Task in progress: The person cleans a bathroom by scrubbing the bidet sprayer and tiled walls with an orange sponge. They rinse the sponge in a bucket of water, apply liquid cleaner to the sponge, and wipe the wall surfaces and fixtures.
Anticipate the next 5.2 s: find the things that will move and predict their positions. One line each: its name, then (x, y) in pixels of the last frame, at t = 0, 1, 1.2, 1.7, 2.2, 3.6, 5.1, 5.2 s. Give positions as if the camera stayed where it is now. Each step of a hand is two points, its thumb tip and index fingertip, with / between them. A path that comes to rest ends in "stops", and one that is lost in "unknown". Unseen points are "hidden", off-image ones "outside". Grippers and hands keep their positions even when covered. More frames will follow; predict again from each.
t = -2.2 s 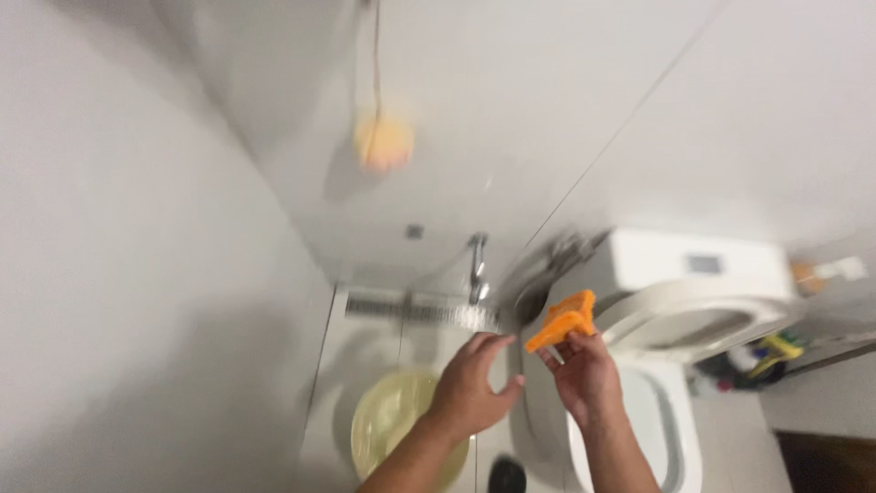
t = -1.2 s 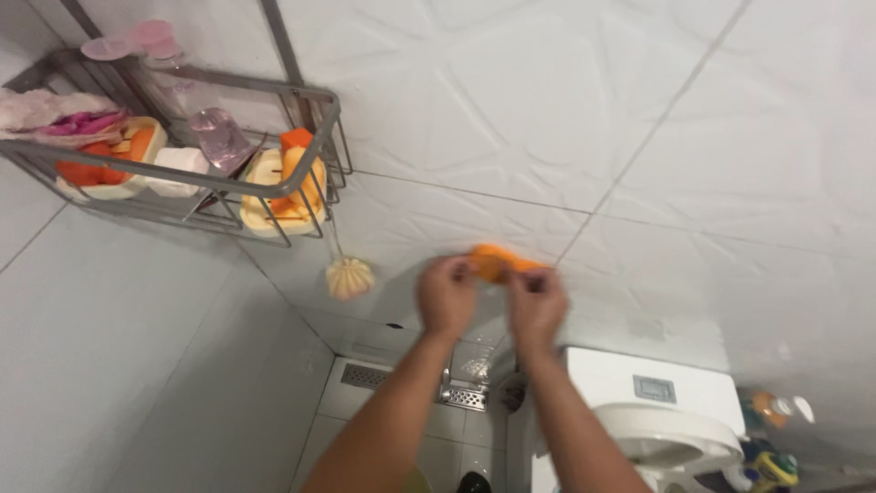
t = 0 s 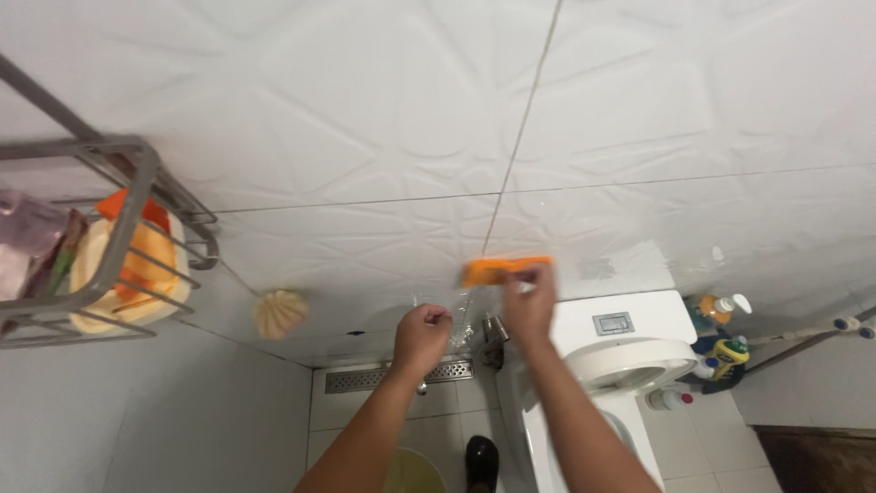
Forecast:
orange sponge: (505, 270) (487, 285) (549, 280) (519, 284) (377, 300) (315, 279) (281, 282) (271, 281)
yellow-pink bath pouf with cord: (281, 312) (281, 312) (281, 312) (281, 312) (281, 312) (249, 319) (205, 427) (139, 448)
left hand: (448, 316)/(445, 316) (451, 325)/(447, 318) (444, 331)/(442, 325) (445, 332)/(439, 322) (389, 355)/(387, 345) (188, 297)/(188, 298) (83, 384)/(104, 377) (1, 412)/(30, 402)
right hand: (508, 271)/(522, 272) (489, 289)/(500, 294) (549, 282)/(558, 289) (526, 284)/(533, 293) (393, 302)/(405, 307) (315, 278)/(339, 282) (292, 280)/(317, 284) (283, 276)/(308, 276)

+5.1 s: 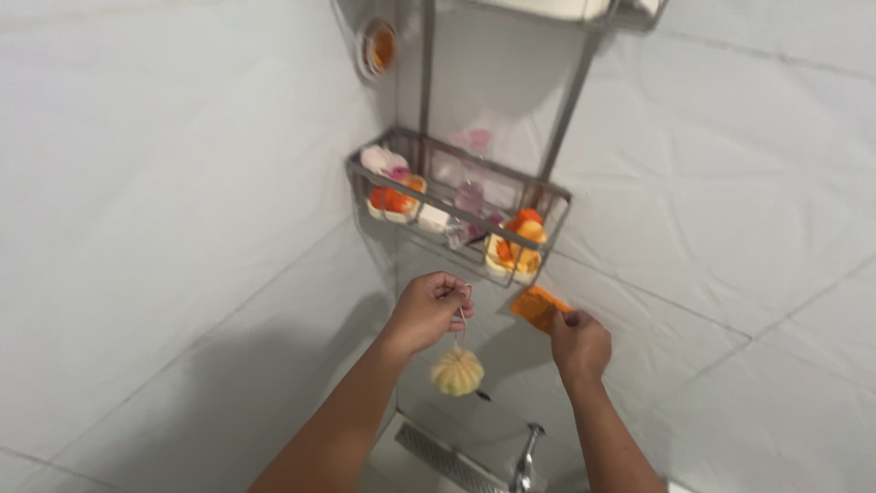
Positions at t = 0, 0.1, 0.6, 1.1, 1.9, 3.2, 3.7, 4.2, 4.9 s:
orange sponge: (543, 308) (539, 304) (530, 276) (534, 275) (528, 301) (542, 350) (503, 308) (475, 292) (437, 260)
yellow-pink bath pouf with cord: (457, 371) (434, 353) (468, 223) (482, 181) (471, 195) stops
left hand: (468, 290)/(470, 294) (458, 276)/(461, 281) outside (511, 50)/(510, 56) (489, 320)/(482, 320) (553, 370)/(538, 353) (513, 328)/(506, 306) (483, 307)/(478, 290) (448, 277)/(448, 263)
right hand: (557, 310)/(564, 324) (555, 304)/(562, 315) (544, 277)/(551, 292) (546, 273)/(553, 290) (541, 304)/(550, 310) (563, 364)/(565, 365) (519, 327)/(526, 325) (494, 297)/(497, 300) (462, 263)/(465, 264)

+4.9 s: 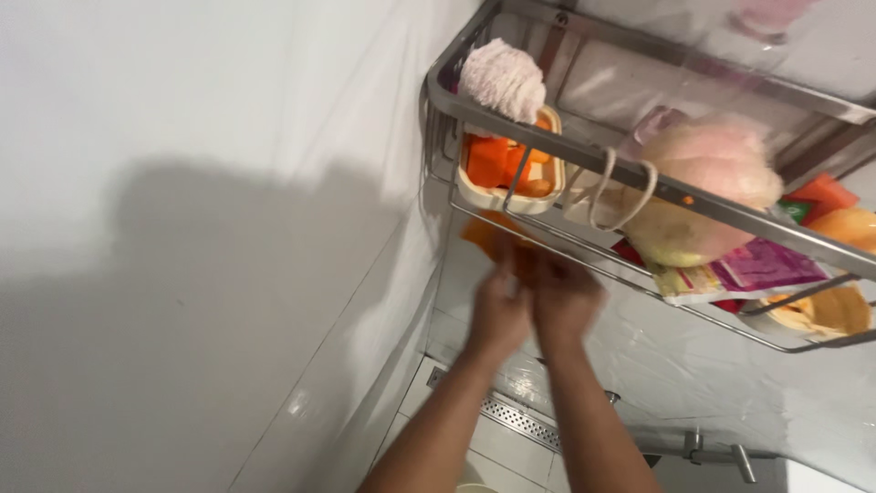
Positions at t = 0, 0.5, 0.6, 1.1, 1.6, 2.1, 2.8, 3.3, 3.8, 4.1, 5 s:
orange sponge: (504, 246) (475, 266) (475, 252) (478, 223) (449, 230) (457, 253) (402, 352) (376, 388) (317, 433) (394, 329) (356, 375)
left hand: (524, 278)/(519, 251) (498, 291)/(481, 258) (496, 281)/(475, 240) (474, 261)/(465, 218) (441, 354)/(445, 335) (450, 359)/(456, 353) (417, 402)/(436, 406) (414, 436)/(427, 419) (394, 458)/(386, 437) outside/(360, 478) outside
right hand: (545, 256)/(548, 256) (506, 286)/(498, 307) (496, 290)/(490, 308) (468, 238)/(473, 222) (455, 221)/(443, 238) (464, 236)/(448, 260) (411, 346)/(409, 342) (391, 379)/(385, 360) (321, 448)/(326, 427) (390, 330)/(396, 330) (347, 380)/(362, 375)

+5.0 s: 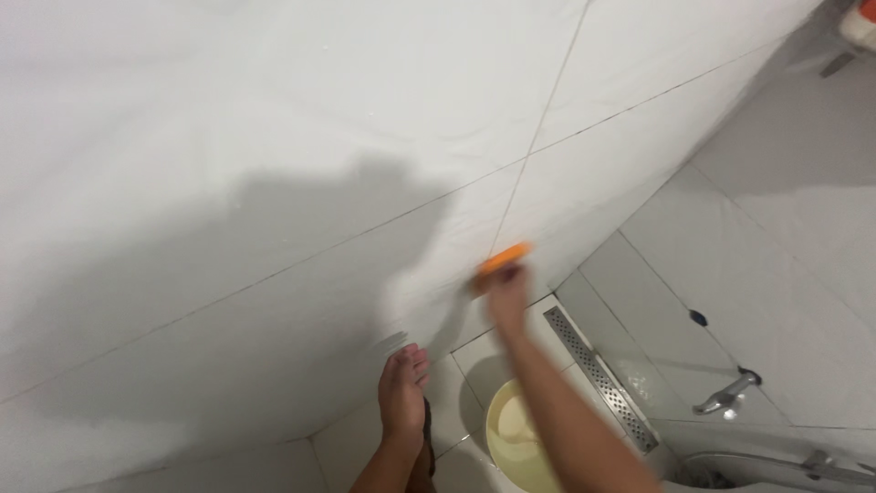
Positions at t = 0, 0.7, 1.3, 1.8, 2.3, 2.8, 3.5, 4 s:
orange sponge: (500, 264) (475, 265) (485, 287) (647, 349) (751, 343) (761, 389) outside outside
left hand: (403, 355)/(415, 350) (426, 346)/(439, 338) (475, 345)/(475, 339) (621, 355)/(617, 340) (748, 344)/(729, 322) (750, 379)/(736, 383) outside outside/(811, 474)
right hand: (494, 264)/(502, 267) (483, 261)/(489, 260) (498, 275)/(493, 278) (681, 372)/(660, 366) (783, 375)/(769, 365) (792, 411)/(778, 402) outside outside

